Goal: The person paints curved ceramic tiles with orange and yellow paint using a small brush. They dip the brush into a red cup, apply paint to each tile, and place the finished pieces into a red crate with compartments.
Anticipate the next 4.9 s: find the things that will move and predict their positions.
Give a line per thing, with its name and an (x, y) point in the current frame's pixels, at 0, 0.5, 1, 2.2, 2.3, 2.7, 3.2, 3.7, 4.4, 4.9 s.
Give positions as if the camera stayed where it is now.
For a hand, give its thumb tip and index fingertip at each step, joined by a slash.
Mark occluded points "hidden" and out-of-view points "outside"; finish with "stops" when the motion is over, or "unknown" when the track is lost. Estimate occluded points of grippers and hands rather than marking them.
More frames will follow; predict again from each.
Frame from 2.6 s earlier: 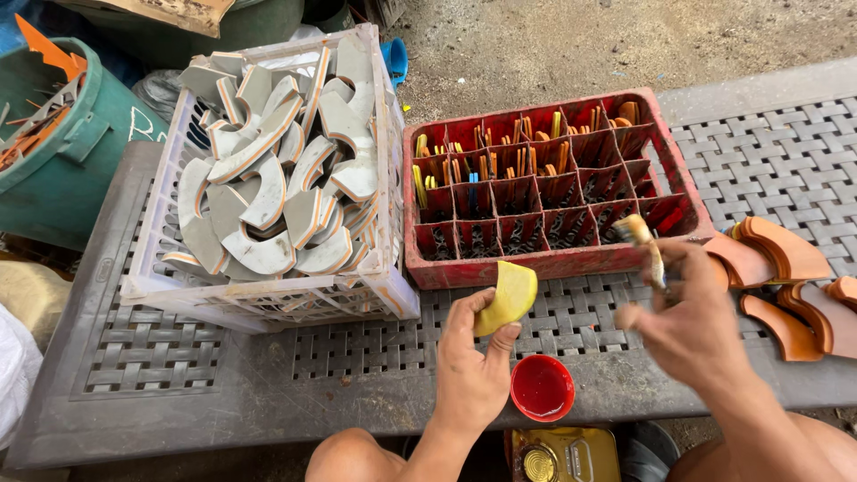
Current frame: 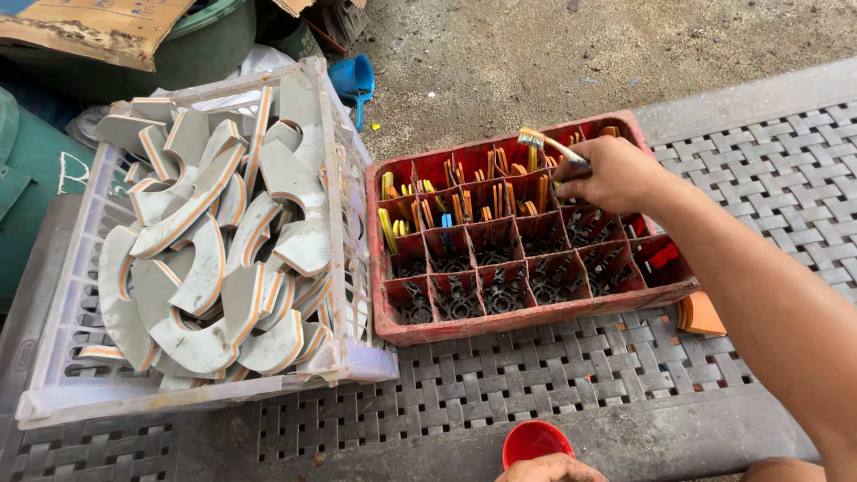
toothbrush with blue and white handle: (562, 150) (576, 154) (623, 119) (731, 351) (756, 347) (657, 353) (578, 344) (609, 335) (574, 460) (576, 460)
orange curved tile: (786, 370) (786, 370) (786, 370) (760, 377) (733, 392) (564, 410) (510, 377) (536, 382) (443, 355) (458, 366)
right hand: (560, 194)/(561, 178) (566, 190)/(567, 180) (588, 164)/(610, 134) (739, 377)/(753, 349) (724, 385)/(738, 357) (591, 400)/(579, 373) (541, 359)/(528, 343) (550, 365)/(536, 320) outside/(593, 450) outside/(604, 464)

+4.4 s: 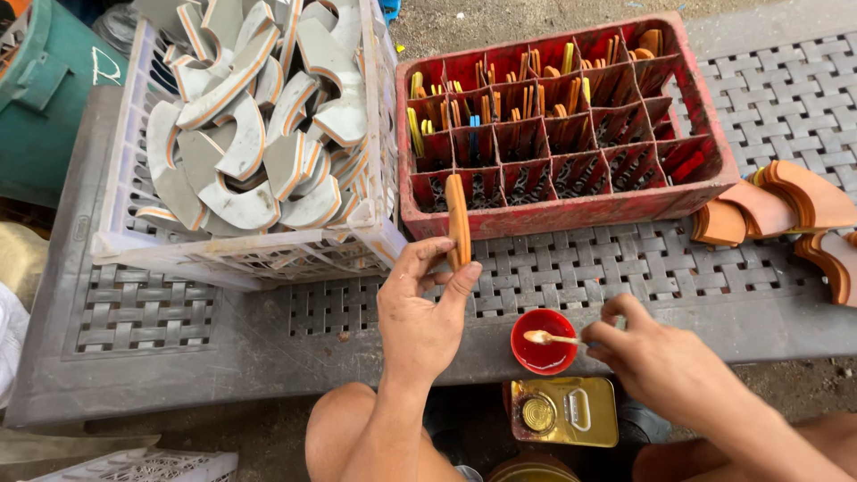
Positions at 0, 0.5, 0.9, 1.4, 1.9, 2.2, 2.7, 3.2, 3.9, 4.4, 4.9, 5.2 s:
toothbrush with blue and white handle: (570, 340) (572, 341) (568, 377) (649, 274) (600, 241) (592, 268) (610, 269) (594, 248) (604, 253) (598, 240) (600, 250) (629, 290)
orange curved tile: (458, 222) (470, 234) (476, 236) (473, 237) (537, 275) (533, 272) (533, 268) (534, 270) (529, 263) (518, 259) (531, 274) (549, 290)
left hand: (477, 266)/(453, 245) (487, 272)/(468, 249) (493, 276)/(473, 253) (476, 276)/(469, 244) (508, 307)/(519, 274) (505, 311)/(513, 272) (500, 307)/(512, 270) (504, 313)/(516, 272) (521, 309)/(501, 270) (520, 305)/(489, 264) (521, 312)/(506, 267) (511, 320)/(518, 273)
right hand: (602, 357)/(589, 332) (604, 369)/(598, 345) (590, 388)/(582, 375) (682, 299)/(670, 262) (602, 264)/(596, 236) (596, 284)/(588, 256) (606, 285)/(593, 257) (602, 278)/(596, 252) (636, 271)/(630, 246) (604, 267)/(598, 243) (622, 264)/(617, 236) (611, 303)/(606, 224)

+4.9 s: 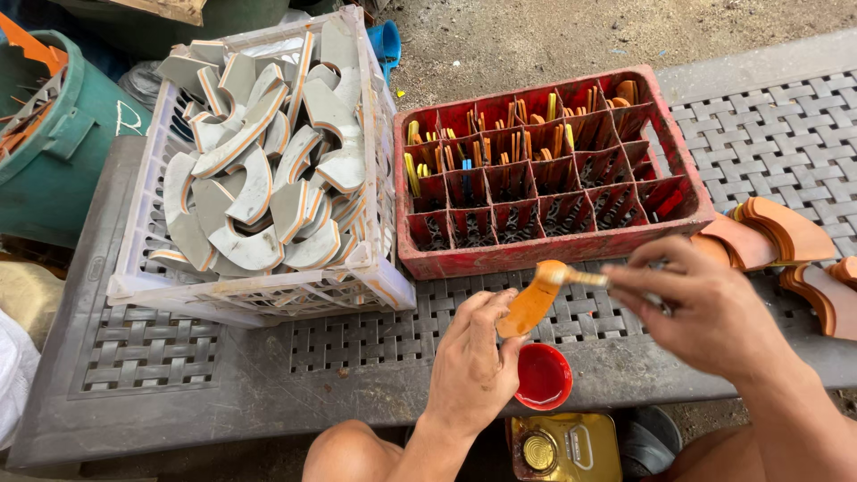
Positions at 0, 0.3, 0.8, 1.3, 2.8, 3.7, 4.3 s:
toothbrush with blue and white handle: (597, 280) (626, 319) (619, 332) (595, 298) (595, 306) (565, 293) (571, 301)
orange curved tile: (530, 303) (547, 318) (537, 308) (524, 315) (550, 340) (519, 291) (532, 296)
left hand: (522, 340)/(507, 295) (513, 347)/(518, 301) (548, 346)/(518, 268) (517, 333)/(546, 321) (534, 365)/(569, 353) (512, 323)/(492, 288) (514, 325)/(502, 293)
right hand: (618, 293)/(612, 267) (610, 331)/(602, 256) (563, 347)/(580, 319) (607, 325)/(605, 305) (609, 319)/(599, 288) (595, 317)/(584, 289) (586, 313)/(584, 295)

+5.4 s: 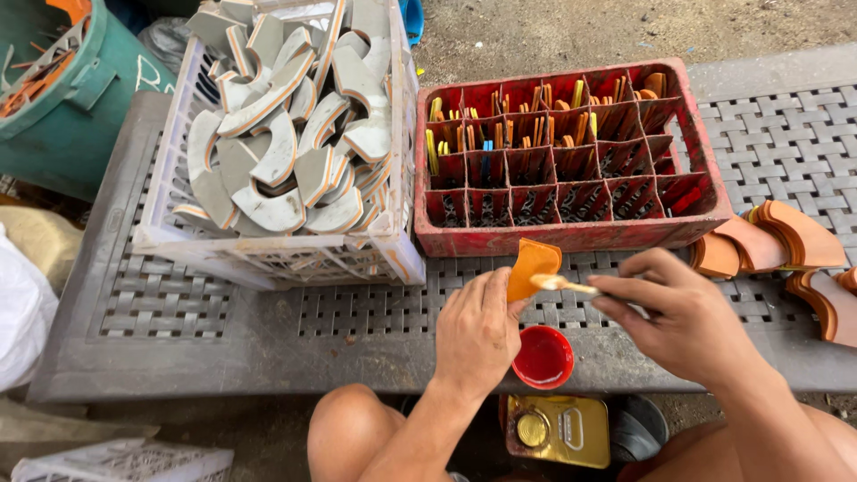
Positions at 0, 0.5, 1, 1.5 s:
toothbrush with blue and white handle: (584, 289) (628, 291) (704, 272) (829, 119)
orange curved tile: (532, 270) (526, 254) (559, 274) (640, 178)
left hand: (520, 300)/(504, 267) (533, 286)/(540, 254) (569, 293)/(580, 264) (627, 424)/(621, 353)
right hand: (604, 300)/(599, 273) (552, 331)/(567, 302) (608, 294)/(600, 267) (695, 181)/(694, 165)

